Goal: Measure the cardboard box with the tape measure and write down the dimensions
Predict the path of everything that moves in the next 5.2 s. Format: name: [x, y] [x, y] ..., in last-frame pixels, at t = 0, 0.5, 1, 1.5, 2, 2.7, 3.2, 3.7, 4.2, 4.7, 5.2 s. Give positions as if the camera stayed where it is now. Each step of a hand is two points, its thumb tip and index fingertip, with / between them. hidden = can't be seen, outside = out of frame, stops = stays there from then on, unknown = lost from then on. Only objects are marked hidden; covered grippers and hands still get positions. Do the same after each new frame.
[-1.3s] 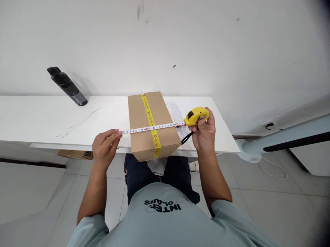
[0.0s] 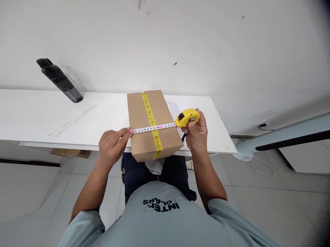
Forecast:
yellow tape measure: [188, 117] [187, 117] [194, 118] [234, 172] [205, 164] [197, 163] [185, 158] [186, 151] [187, 155] stops
red and black pen: [187, 123] [187, 123] [187, 123] [187, 123] [187, 123] [187, 123] [187, 123] [184, 119] [207, 137] [209, 139] [209, 140]
left hand: [126, 135]/[134, 131] [127, 135]/[131, 132] [117, 130]/[119, 129] [168, 181]/[170, 191] [189, 171]/[196, 170] [185, 164]/[194, 161] [187, 156]/[184, 153] [191, 155]/[188, 150] [190, 156]/[187, 150] [191, 156]/[187, 151] [192, 157]/[186, 151]
right hand: [189, 122]/[194, 110] [189, 122]/[193, 110] [195, 123]/[201, 111] [237, 185]/[233, 154] [208, 166]/[201, 164] [199, 165]/[192, 163] [196, 164]/[185, 158] [191, 121]/[189, 119] [200, 128]/[189, 135] [193, 134]/[200, 144] [191, 135]/[198, 144]

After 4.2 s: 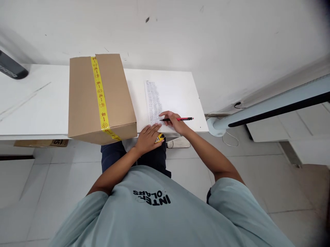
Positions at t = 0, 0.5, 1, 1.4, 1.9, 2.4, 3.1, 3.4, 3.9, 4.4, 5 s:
yellow tape measure: [159, 139] [161, 138] [162, 138] [162, 138] [162, 137] [162, 138] [162, 138] [162, 138] [161, 138] [157, 142] [92, 184]
red and black pen: [177, 119] [178, 122] [179, 123] [180, 123] [180, 122] [180, 122] [181, 122] [181, 121] [181, 121] [175, 123] [148, 116]
left hand: [162, 140]/[161, 134] [164, 139]/[160, 134] [165, 140]/[159, 134] [165, 140]/[159, 134] [166, 140]/[160, 134] [166, 141]/[159, 134] [165, 140]/[160, 133] [165, 140]/[160, 134] [165, 140]/[160, 134] [163, 145]/[160, 140] [103, 203]/[88, 172]
right hand: [169, 110]/[160, 118] [163, 118]/[171, 127] [161, 119]/[169, 128] [162, 118]/[171, 127] [163, 119]/[168, 127] [163, 119]/[172, 128] [164, 118]/[171, 127] [165, 117]/[171, 127] [164, 117]/[170, 127] [168, 112]/[169, 111] [152, 118]/[149, 111]

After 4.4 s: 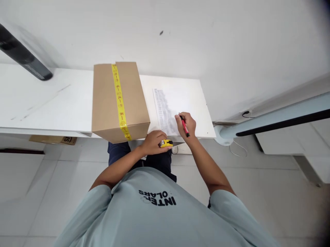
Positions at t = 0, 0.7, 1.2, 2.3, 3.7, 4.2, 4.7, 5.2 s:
yellow tape measure: [166, 143] [114, 170] [114, 163] [177, 103] [166, 106] [164, 108] [162, 108] [162, 143]
red and black pen: [184, 126] [159, 117] stops
left hand: [171, 147]/[168, 141] [122, 188]/[113, 158] [120, 187]/[120, 149] [67, 128]/[66, 124] [92, 127]/[95, 121] [92, 127]/[95, 121] [92, 124]/[95, 122] unknown
right hand: [178, 115]/[178, 114] [163, 120]/[160, 112] unknown

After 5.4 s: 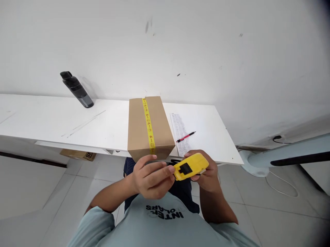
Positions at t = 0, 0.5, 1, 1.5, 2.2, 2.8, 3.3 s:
cardboard box with yellow tape: [150, 128] [146, 123] [129, 129] [143, 136] [149, 128] stops
yellow tape measure: [191, 167] [200, 159] [202, 153] [190, 148] [183, 164] [175, 163] [216, 133]
left hand: [168, 174]/[169, 181] [173, 138]/[168, 128] [105, 151]/[106, 137] [113, 142]/[108, 127] [153, 174]/[155, 165] [153, 167]/[159, 167] [100, 133]/[100, 130]
right hand: [187, 178]/[186, 157] [198, 162]/[190, 165] [199, 156]/[195, 154] [189, 150]/[185, 150] [177, 179]/[178, 158] [169, 173]/[178, 159] [217, 136]/[225, 126]

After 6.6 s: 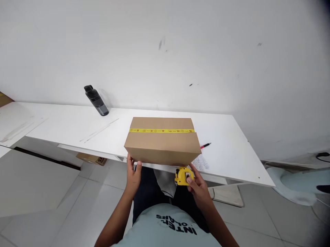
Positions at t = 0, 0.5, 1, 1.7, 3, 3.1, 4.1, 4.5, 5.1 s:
yellow tape measure: [184, 176] [201, 184] [201, 162] [197, 149] [206, 166] [209, 161] [199, 157] [201, 155] [200, 158]
left hand: [139, 160]/[132, 150] [130, 161]/[125, 149] [131, 158]/[134, 150] [121, 149]/[131, 141] [122, 145]/[120, 141] [111, 135]/[111, 133] [130, 146]/[136, 141] stops
right hand: [187, 176]/[188, 163] [207, 182]/[198, 163] [206, 162]/[202, 145] [203, 149]/[197, 153] [208, 174]/[205, 162] [211, 169]/[210, 157] [198, 163]/[200, 148] [199, 161]/[203, 151] [191, 165]/[203, 152]

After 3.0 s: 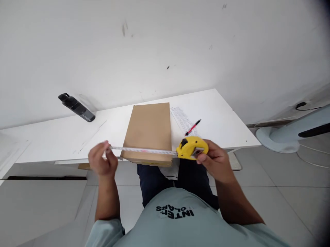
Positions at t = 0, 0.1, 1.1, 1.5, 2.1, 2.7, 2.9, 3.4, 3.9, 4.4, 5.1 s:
cardboard box with yellow tape: [148, 133] [148, 133] [148, 133] [148, 133] [148, 133] [137, 135] [130, 131] [123, 125] stops
yellow tape measure: [192, 148] [195, 142] [186, 141] [188, 138] [188, 141] [167, 139] [156, 131] [177, 165] [186, 170] [179, 150] [163, 128]
red and black pen: [193, 128] [193, 128] [193, 128] [193, 128] [193, 128] [193, 128] [193, 128] [193, 128] [193, 128] [193, 128] [187, 110]
left hand: [109, 149]/[107, 146] [98, 142]/[98, 140] [121, 147]/[125, 141] [122, 151]/[127, 144] [122, 149]/[127, 143] [120, 137]/[114, 145] [103, 132]/[98, 139] [160, 160]/[151, 170] [187, 162]/[184, 163] [183, 145]/[173, 140] [160, 124]/[159, 125]
right hand: [195, 155]/[192, 144] [198, 149]/[196, 137] [186, 146]/[186, 132] [187, 144]/[190, 133] [181, 149]/[189, 135] [163, 145]/[170, 134] [148, 139]/[154, 128] [172, 173]/[178, 160] [184, 173]/[183, 166] [222, 120]/[216, 116] [195, 115]/[194, 116]

